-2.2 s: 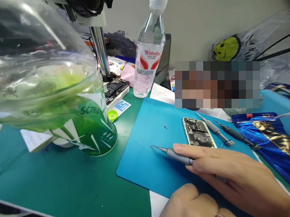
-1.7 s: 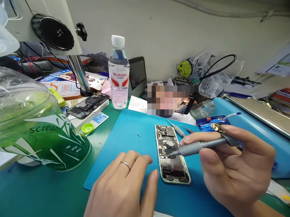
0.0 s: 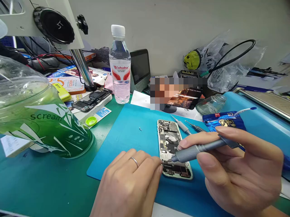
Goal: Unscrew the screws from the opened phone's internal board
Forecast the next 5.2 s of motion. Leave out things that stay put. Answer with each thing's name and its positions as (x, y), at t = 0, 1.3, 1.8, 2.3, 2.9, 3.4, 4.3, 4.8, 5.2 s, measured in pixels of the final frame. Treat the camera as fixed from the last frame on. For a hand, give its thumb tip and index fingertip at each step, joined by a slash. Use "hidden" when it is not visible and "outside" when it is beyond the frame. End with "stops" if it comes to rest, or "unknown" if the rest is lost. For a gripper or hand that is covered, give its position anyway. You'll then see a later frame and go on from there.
right hand: (197, 149)/(225, 130) (190, 149)/(227, 130) (189, 150)/(226, 128) (186, 159)/(228, 134) (188, 152)/(226, 131) (183, 182)/(231, 129) (191, 150)/(222, 128) (192, 148)/(216, 129) (189, 146)/(213, 128)

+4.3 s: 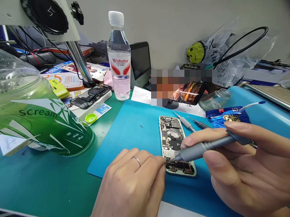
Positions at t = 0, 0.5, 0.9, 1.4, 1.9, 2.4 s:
gray precision screwdriver: (203, 147) (203, 146) (203, 146) (206, 145) (194, 144) (188, 143)
left hand: (154, 161)/(164, 165) (154, 161)/(163, 164) (155, 161)/(163, 164) (154, 161)/(161, 162) (164, 181)/(176, 164) (166, 180)/(173, 162)
right hand: (196, 147)/(237, 123) (198, 145)/(230, 124) (195, 143)/(228, 123) (200, 143)/(234, 118) (186, 145)/(197, 124) (182, 147)/(185, 127)

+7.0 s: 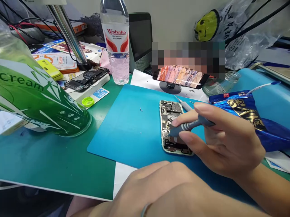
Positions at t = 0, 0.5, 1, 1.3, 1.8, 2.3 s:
gray precision screwdriver: (188, 126) (193, 121) (212, 98) (207, 103) (204, 104) (210, 102)
right hand: (178, 131)/(197, 99) (181, 128)/(207, 93) (207, 93)/(220, 74) (201, 98)/(216, 75) (199, 98)/(212, 76) (201, 99)/(201, 83)

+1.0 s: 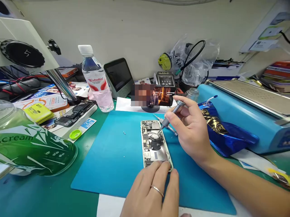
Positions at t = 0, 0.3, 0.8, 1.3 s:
gray precision screwdriver: (170, 116) (167, 120) stops
left hand: (187, 205)/(179, 170) (170, 194)/(171, 166) (178, 199)/(167, 158) outside/(183, 195)
right hand: (166, 112)/(171, 98) (163, 117)/(167, 100) (161, 117)/(166, 100) (160, 119)/(160, 106)

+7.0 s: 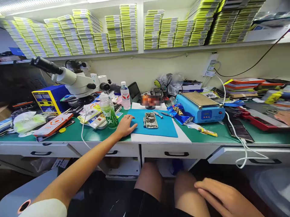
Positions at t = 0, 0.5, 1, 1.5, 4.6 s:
left hand: (137, 124)/(136, 119) (136, 128)/(135, 123) (140, 132)/(138, 128) (143, 134)/(140, 131) unknown
right hand: (197, 185)/(189, 186) (182, 134)/(178, 135) (173, 135)/(173, 131) (172, 138)/(173, 134) (158, 109)/(156, 107)

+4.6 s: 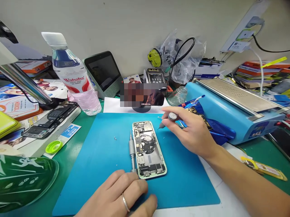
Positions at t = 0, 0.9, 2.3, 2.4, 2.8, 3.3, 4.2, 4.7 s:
gray precision screwdriver: (169, 119) (174, 113) (172, 128) (167, 125) (166, 144) (166, 147) (159, 152) (149, 165)
right hand: (163, 117)/(159, 112) (165, 116)/(173, 86) (159, 129)/(165, 110) (155, 128)/(161, 110) (157, 145)/(164, 130) (156, 151)/(159, 135) (149, 157)/(145, 144) (145, 170)/(135, 156)

